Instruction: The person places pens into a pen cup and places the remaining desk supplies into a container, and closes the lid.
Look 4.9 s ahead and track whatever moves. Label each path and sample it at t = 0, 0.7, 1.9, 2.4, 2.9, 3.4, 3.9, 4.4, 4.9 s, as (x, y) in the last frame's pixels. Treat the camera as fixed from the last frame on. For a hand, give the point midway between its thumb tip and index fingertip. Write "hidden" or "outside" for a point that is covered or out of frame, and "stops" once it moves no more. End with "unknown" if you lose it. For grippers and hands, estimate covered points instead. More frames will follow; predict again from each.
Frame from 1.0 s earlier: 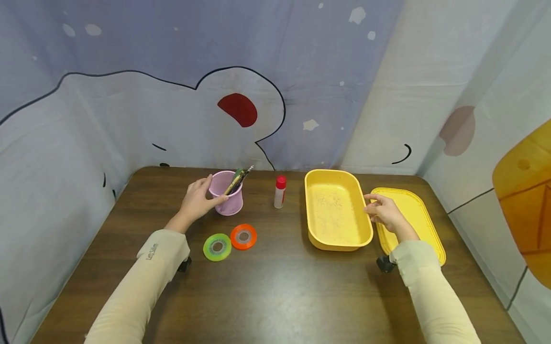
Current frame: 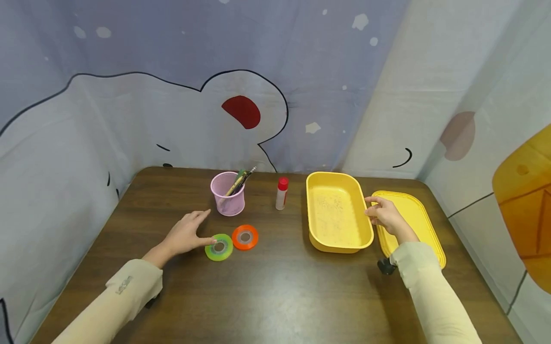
green tape roll: (219, 247) (219, 247) (242, 231) (284, 224) (304, 217) (320, 210) (333, 216) (334, 223) (332, 227)
left hand: (212, 224) (219, 245) (241, 231) (282, 224) (303, 218) (316, 209) (329, 214) (329, 221) (328, 225)

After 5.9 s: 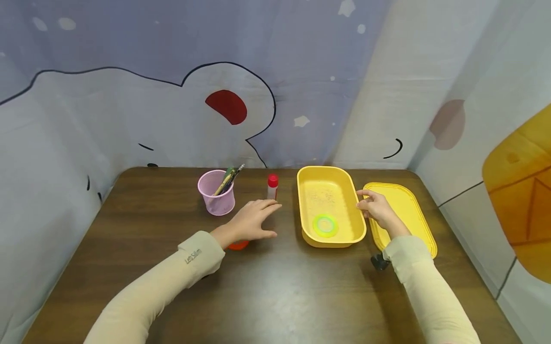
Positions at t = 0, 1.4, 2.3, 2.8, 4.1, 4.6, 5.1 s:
orange tape roll: (238, 245) (238, 238) (263, 224) (297, 220) (317, 200) (314, 202) (316, 205)
left hand: (276, 219) (236, 236) (261, 223) (294, 220) (312, 199) stops

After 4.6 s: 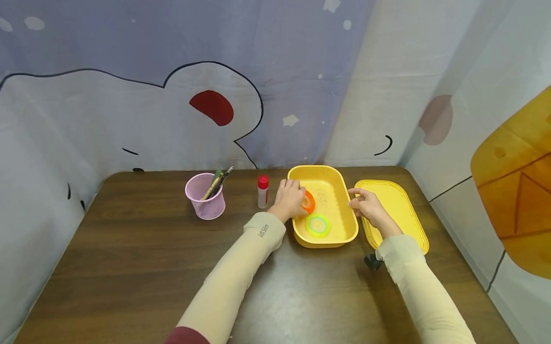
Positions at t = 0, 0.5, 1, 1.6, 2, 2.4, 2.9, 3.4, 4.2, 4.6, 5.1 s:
glue stick with red cap: (263, 192) (263, 192) (263, 192) (263, 192) (263, 192) (262, 190) (265, 188) (277, 179) (312, 189) (322, 201) (332, 213)
left hand: (302, 202) (303, 201) (303, 180) (264, 175) (260, 180) (260, 186) (264, 185) (277, 176) (310, 183) (319, 195) (328, 206)

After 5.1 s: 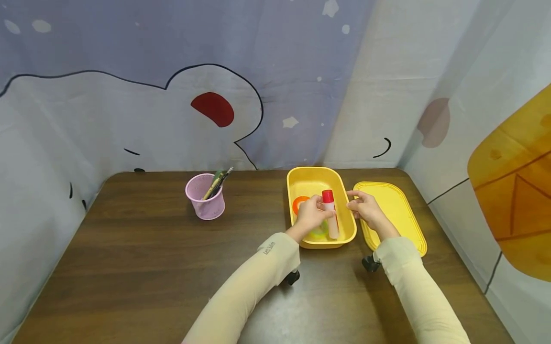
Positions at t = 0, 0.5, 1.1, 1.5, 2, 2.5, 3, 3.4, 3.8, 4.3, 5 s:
left hand: (326, 207) (330, 212) (327, 211) (327, 203) (310, 190) (291, 191) (285, 195) stops
right hand: (343, 198) (343, 199) (342, 199) (344, 199) (373, 200) (389, 208) (403, 212) (411, 218) (416, 225) (417, 232) (417, 234)

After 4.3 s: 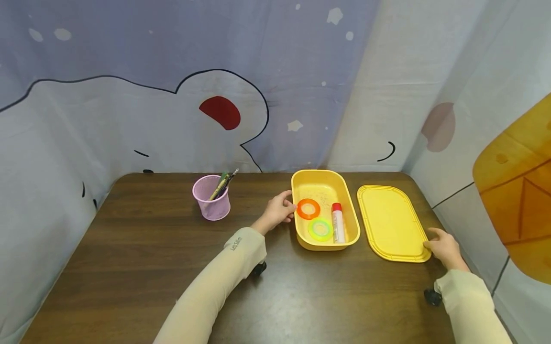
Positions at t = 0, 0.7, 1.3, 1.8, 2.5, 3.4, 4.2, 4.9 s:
yellow container lid: (393, 222) (393, 222) (393, 222) (394, 217) (394, 210) (391, 194) (380, 189) (366, 189)

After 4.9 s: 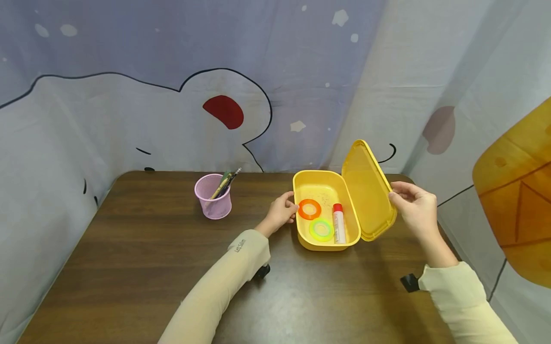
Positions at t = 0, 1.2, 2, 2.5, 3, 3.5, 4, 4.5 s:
yellow container lid: (368, 190) (338, 191) (333, 204) (331, 206) (331, 206) (331, 207) stops
right hand: (386, 189) (327, 205) (303, 217) (298, 221) (297, 222) (318, 212) (348, 201) (348, 202)

